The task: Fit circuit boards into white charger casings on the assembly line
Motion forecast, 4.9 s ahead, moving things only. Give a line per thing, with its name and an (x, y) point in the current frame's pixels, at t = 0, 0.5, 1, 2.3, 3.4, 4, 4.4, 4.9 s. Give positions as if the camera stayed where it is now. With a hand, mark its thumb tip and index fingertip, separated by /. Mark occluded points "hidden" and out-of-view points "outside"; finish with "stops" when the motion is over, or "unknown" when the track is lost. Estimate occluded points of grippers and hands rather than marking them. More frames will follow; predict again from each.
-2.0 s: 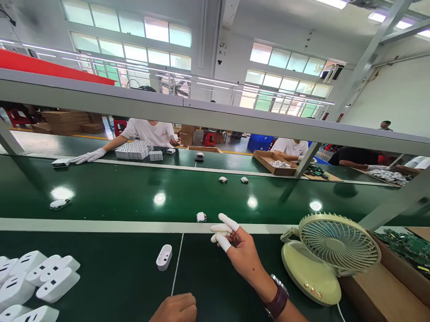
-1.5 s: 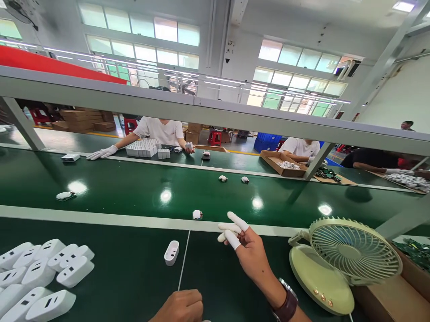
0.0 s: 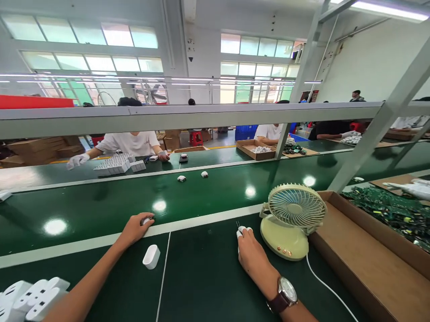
white charger casing: (151, 257) (151, 257) (151, 259) hidden hidden (169, 276) (170, 277) (171, 282)
circuit board with white plug cap: (146, 220) (199, 266) (194, 270) (185, 275) (183, 274) (188, 265) (177, 278) (176, 279)
left hand: (156, 216)/(155, 216) (202, 268)/(208, 256) (158, 261)/(162, 242) unknown
right hand: (245, 243)/(236, 240) (226, 245)/(217, 238) (198, 277)/(190, 257) (188, 286)/(195, 275) (188, 281)/(191, 271) (189, 271)/(184, 251) (186, 284)/(178, 262) (187, 285)/(176, 260)

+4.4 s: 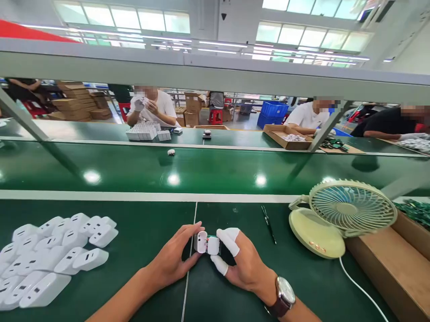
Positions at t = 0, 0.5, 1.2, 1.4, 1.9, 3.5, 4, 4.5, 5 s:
white charger casing: (202, 241) (202, 246) (203, 246) (205, 250) (206, 248) (163, 181) stops
circuit board with white plug cap: (213, 245) (212, 246) (209, 247) (206, 251) (206, 250) (163, 181) stops
left hand: (196, 248)/(202, 223) (197, 252)/(206, 229) (199, 256)/(206, 230) (197, 260)/(207, 232) (201, 255)/(208, 256) unknown
right hand: (219, 252)/(217, 233) (219, 252)/(213, 230) (215, 258)/(209, 236) (215, 256)/(207, 241) (216, 255)/(203, 247) (221, 240)/(221, 248) (228, 193)/(228, 187) (220, 215)/(225, 221) (214, 228)/(201, 217)

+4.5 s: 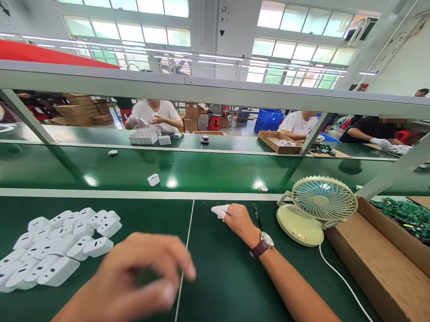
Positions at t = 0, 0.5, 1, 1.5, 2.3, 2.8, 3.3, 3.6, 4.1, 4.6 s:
white charger casing: (98, 247) (98, 247) (98, 247) (98, 247) (98, 247) (98, 247) (116, 238) (126, 233) (175, 213) (181, 214)
left hand: (184, 260)/(183, 263) (201, 224)/(203, 212) (192, 216)/(199, 219) (203, 237)/(207, 229) (203, 247)/(206, 250) (197, 231)/(197, 223) (108, 249)/(117, 226) (110, 246)/(126, 227) (173, 219)/(177, 211) (183, 221)/(187, 210)
right hand: (214, 209)/(219, 215) (208, 219)/(197, 209) (205, 230)/(192, 223) (203, 229)/(199, 209) (206, 234)/(203, 239) unknown

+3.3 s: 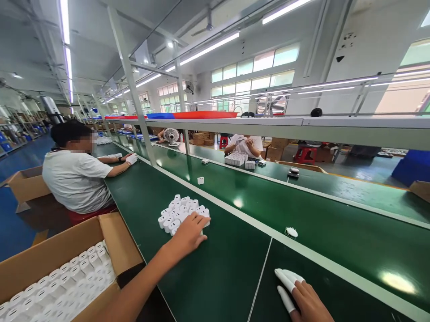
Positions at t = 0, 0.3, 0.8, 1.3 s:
white charger casing: (208, 230) (214, 230) (253, 239) (258, 243)
left hand: (203, 235)/(212, 222) (205, 234)/(216, 226) (250, 243)/(256, 238) (259, 253)/(267, 243)
right hand: (288, 297)/(279, 288) (290, 292)/(277, 283) (290, 289)/(272, 263) (292, 291)/(273, 262)

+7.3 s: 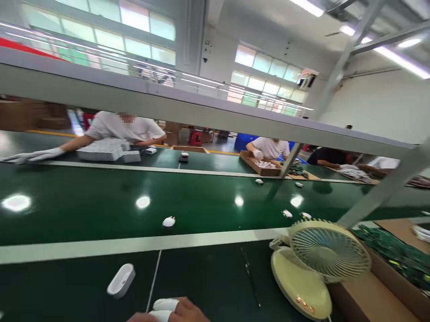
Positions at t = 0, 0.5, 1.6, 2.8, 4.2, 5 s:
white charger casing: (121, 280) (140, 267) (151, 295) (149, 315) outside outside
circuit board with white plug cap: (169, 221) (169, 221) (178, 275) (179, 295) (176, 309) (174, 313)

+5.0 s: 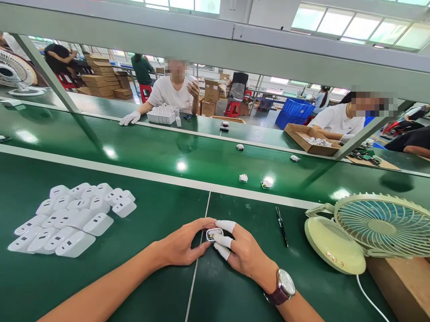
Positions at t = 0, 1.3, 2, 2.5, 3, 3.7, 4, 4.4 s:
white charger casing: (214, 234) (229, 235) (203, 178) (156, 165) stops
circuit board with white plug cap: (215, 235) (218, 235) (195, 177) hidden hidden hidden hidden hidden
circuit board with white plug cap: (266, 184) (266, 184) (266, 184) (266, 184) (247, 238) (236, 235) (237, 234) (240, 227)
white charger casing: (124, 207) (124, 207) (124, 207) (124, 207) (124, 207) (136, 207) (198, 210) (212, 211)
left hand: (207, 244)/(217, 223) (211, 241)/(218, 242) (196, 180)/(194, 174) (222, 180)/(223, 169) (221, 234)/(225, 209) (142, 207)/(142, 202) (197, 214)/(203, 202) (212, 216)/(212, 205)
right hand: (220, 244)/(210, 236) (231, 227)/(222, 214) (228, 229)/(222, 216) (227, 230)/(221, 215) (232, 222)/(233, 210) (230, 228)/(223, 222) (230, 228)/(224, 225) (229, 226)/(226, 216)

